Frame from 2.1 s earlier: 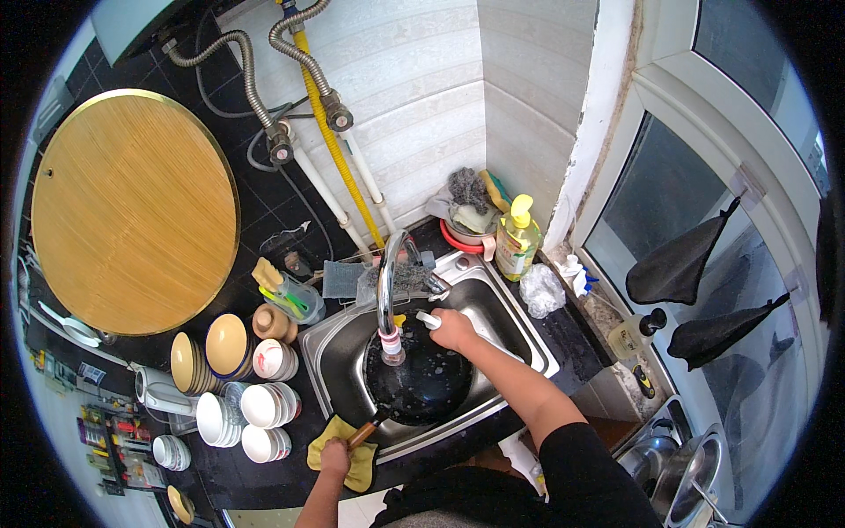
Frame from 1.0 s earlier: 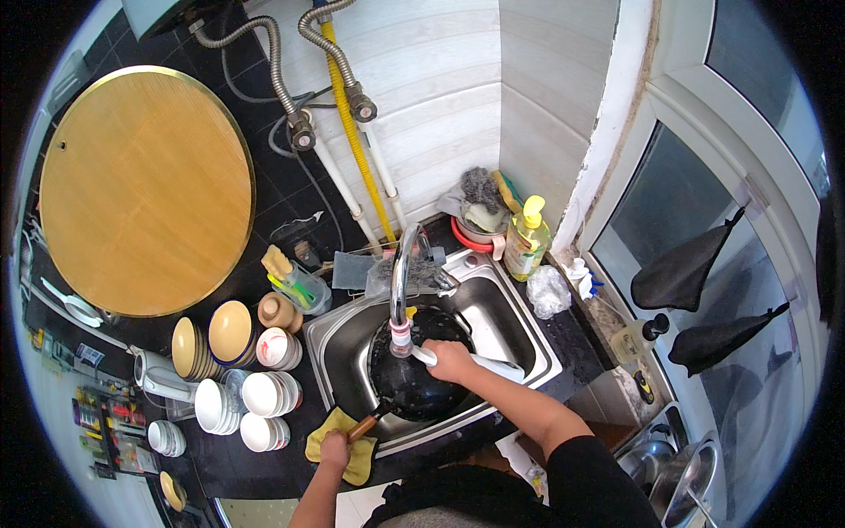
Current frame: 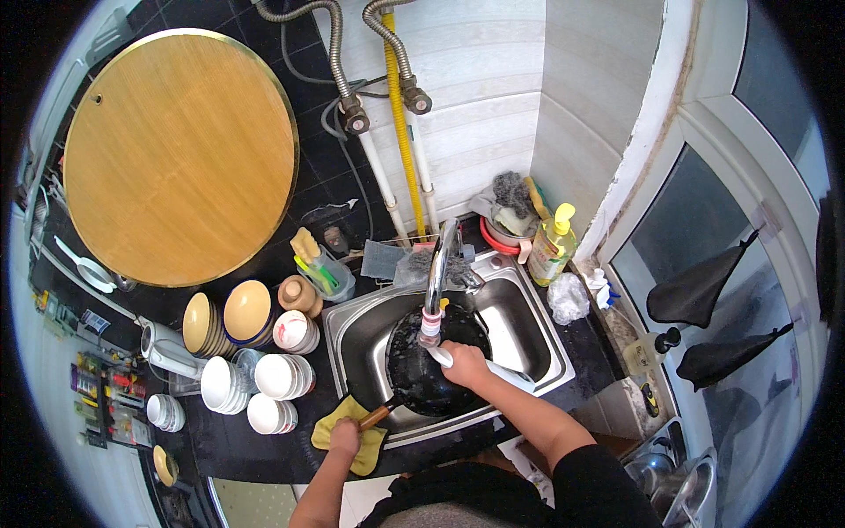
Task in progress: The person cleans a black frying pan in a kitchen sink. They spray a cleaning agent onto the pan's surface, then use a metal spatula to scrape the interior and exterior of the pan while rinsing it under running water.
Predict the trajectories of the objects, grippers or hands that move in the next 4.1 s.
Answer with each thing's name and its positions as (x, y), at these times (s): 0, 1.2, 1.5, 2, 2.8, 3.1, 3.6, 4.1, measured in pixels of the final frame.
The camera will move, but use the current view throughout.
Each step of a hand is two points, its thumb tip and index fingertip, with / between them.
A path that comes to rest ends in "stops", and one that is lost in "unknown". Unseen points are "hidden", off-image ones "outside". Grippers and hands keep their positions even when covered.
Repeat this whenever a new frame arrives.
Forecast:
white spray bottle: (491, 370) (595, 323) (597, 329) stops
clear bottle with black pump top: (646, 351) (646, 351) (646, 351) (646, 351) (645, 343) (636, 331) stops
left hand: (355, 430)/(355, 428) (356, 429)/(351, 426) (356, 428)/(351, 425) (356, 428)/(345, 425) (393, 413)/(389, 405) (462, 387)/(472, 355) (477, 371)/(490, 334) (469, 390)/(482, 360)
right hand: (446, 361)/(444, 354) (587, 304)/(602, 293) (591, 318)/(609, 307) (599, 354)/(618, 343) (628, 348)/(652, 345) (620, 341)/(641, 333) (640, 396)/(646, 390) (636, 398)/(650, 395)

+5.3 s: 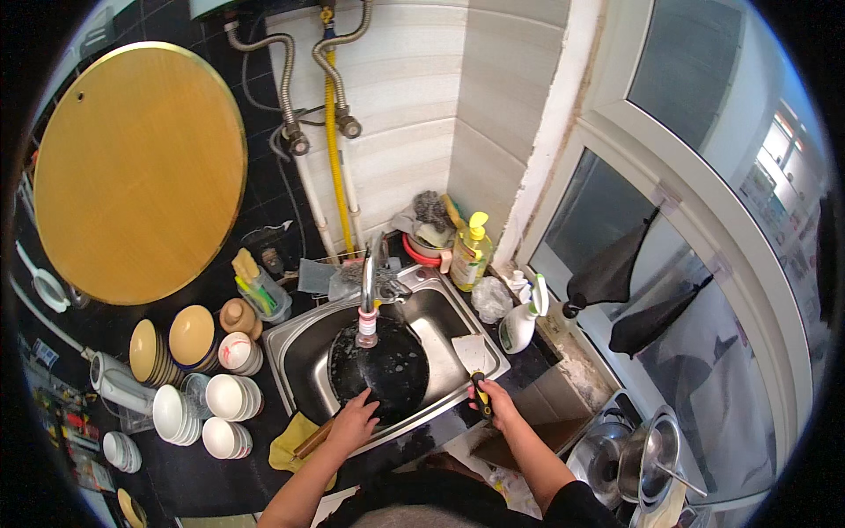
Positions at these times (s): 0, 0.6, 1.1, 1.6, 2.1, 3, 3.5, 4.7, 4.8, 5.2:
metal spatula with black and yellow handle: (475, 371) (415, 363) (379, 365) (354, 371) (348, 356) (350, 346) (358, 346) (349, 371) stops
left hand: (377, 421)/(378, 404) (364, 429)/(357, 413) (332, 447)/(321, 436) (344, 440)/(332, 436) (345, 441)/(333, 438) (345, 443)/(334, 441) (346, 440)/(336, 435) (347, 444)/(331, 441) (346, 445)/(330, 439) (337, 454)/(322, 455)
right hand: (479, 382)/(472, 383) (411, 379)/(412, 379) (406, 381)/(406, 360) (396, 385)/(394, 369) (388, 374)/(388, 359) (385, 363)/(385, 351) (396, 366)/(398, 355) (392, 391)/(390, 374) stops

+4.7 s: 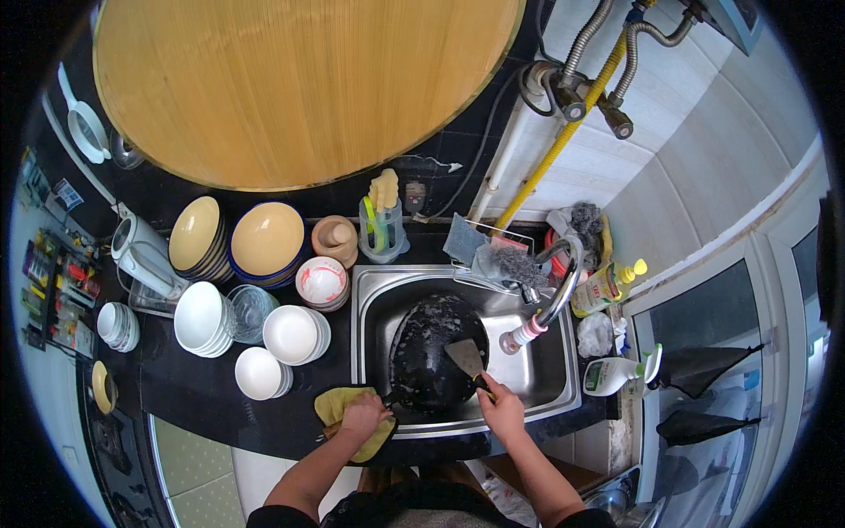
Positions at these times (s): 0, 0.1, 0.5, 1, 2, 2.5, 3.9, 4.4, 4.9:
metal spatula with black and yellow handle: (473, 370) (469, 371) (471, 370) (473, 365) (467, 341) (467, 336) (455, 366) (459, 369) (466, 373)
left hand: (390, 415)/(374, 406) (390, 416)/(376, 404) (377, 422)/(358, 417) (376, 426)/(362, 414) (375, 428)/(377, 404) (373, 430)/(377, 406) (422, 398)/(398, 384) (418, 406)/(393, 392) (418, 412)/(391, 401)
right hand: (480, 391)/(485, 372) (479, 392)/(483, 373) (478, 391)/(483, 374) (480, 393)/(485, 371) (473, 361)/(478, 343) (472, 356)/(476, 340) (462, 396)/(468, 373) (467, 401)/(473, 378) (473, 405)/(481, 381)

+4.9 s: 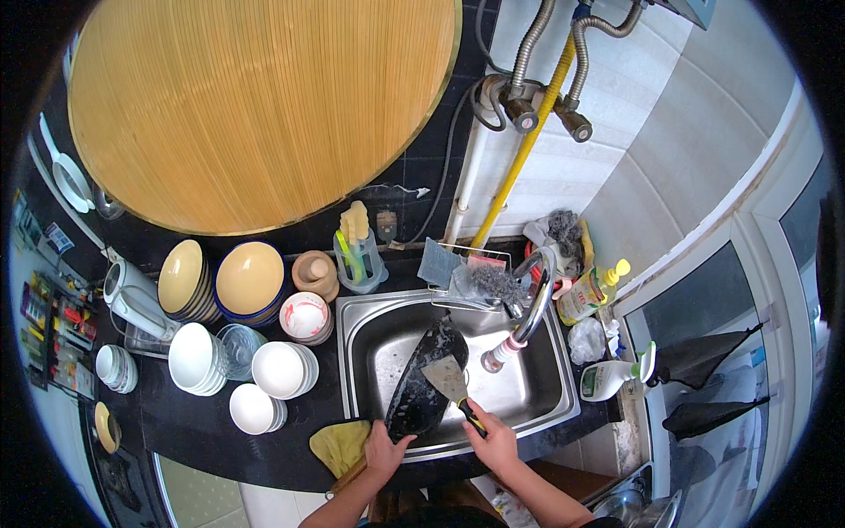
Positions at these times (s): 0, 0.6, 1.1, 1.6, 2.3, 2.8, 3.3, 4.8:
black frying pan with wooden handle: (426, 380) (442, 390) (436, 382) (423, 381) (427, 379) (426, 378) (439, 384) (434, 382)
metal spatula with black and yellow handle: (456, 393) (471, 418) (457, 404) (447, 400) (452, 414) (447, 423) (460, 397) (456, 406)
left hand: (415, 435)/(387, 427) (417, 443)/(394, 434) (425, 438)/(400, 432) (419, 438)/(395, 434) (397, 380)/(394, 390) (391, 382)/(391, 394) (411, 389)/(407, 403) (408, 368)/(403, 383)
right hand: (466, 425)/(471, 400) (476, 448)/(483, 425) (462, 437)/(469, 413) (456, 431)/(459, 406) (460, 443)/(463, 418) (452, 454)/(455, 430) (463, 433)/(468, 408) (461, 437)/(467, 416)

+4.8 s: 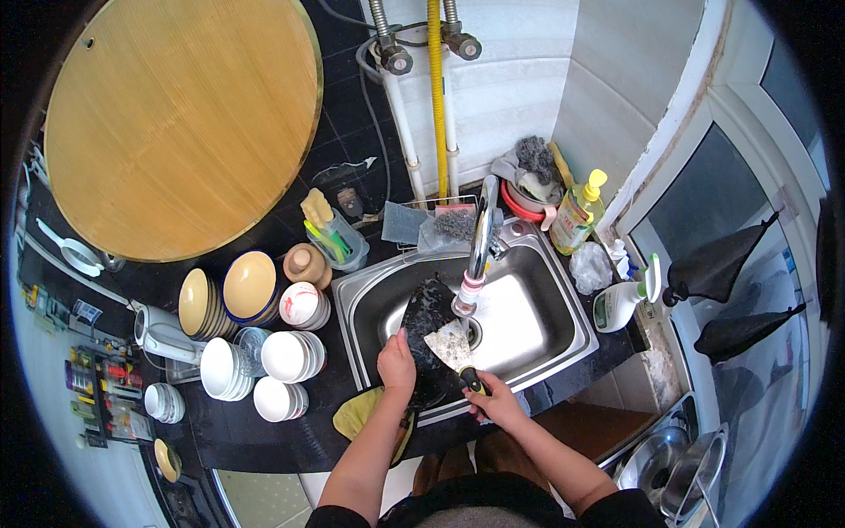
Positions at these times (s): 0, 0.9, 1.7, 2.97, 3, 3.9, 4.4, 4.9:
metal spatula with black and yellow handle: (458, 360) (458, 357) (475, 372) (483, 387) (483, 386) (466, 370) (490, 350) (496, 347)
right hand: (468, 392)/(473, 369) (466, 375)/(469, 357) (479, 390)/(485, 369) (488, 409)/(497, 385) (489, 409)/(498, 385) (474, 393)/(481, 366) (486, 377)/(496, 351) (493, 374)/(504, 349)

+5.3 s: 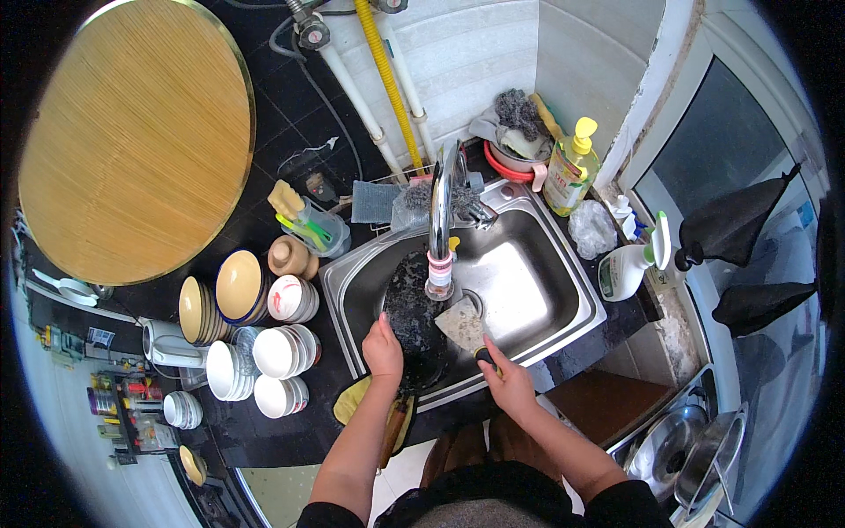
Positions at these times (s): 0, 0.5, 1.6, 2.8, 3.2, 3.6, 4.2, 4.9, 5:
metal spatula with black and yellow handle: (471, 341) (472, 340) (465, 340) (450, 308) (447, 312) (447, 308) (439, 284) (439, 284) (433, 282)
left hand: (384, 314)/(390, 328) (384, 315)/(389, 329) (392, 315)/(395, 330) (407, 317)/(409, 333) (408, 318)/(410, 333) (409, 318)/(411, 334) (402, 315)/(405, 331) stops
right hand: (483, 362)/(492, 334) (476, 361)/(484, 337) (476, 362)/(481, 336) (462, 341)/(459, 317) (456, 347)/(454, 323) (454, 340)/(455, 317) (445, 316)/(449, 294) (438, 315)/(445, 293) (435, 309)/(441, 288)

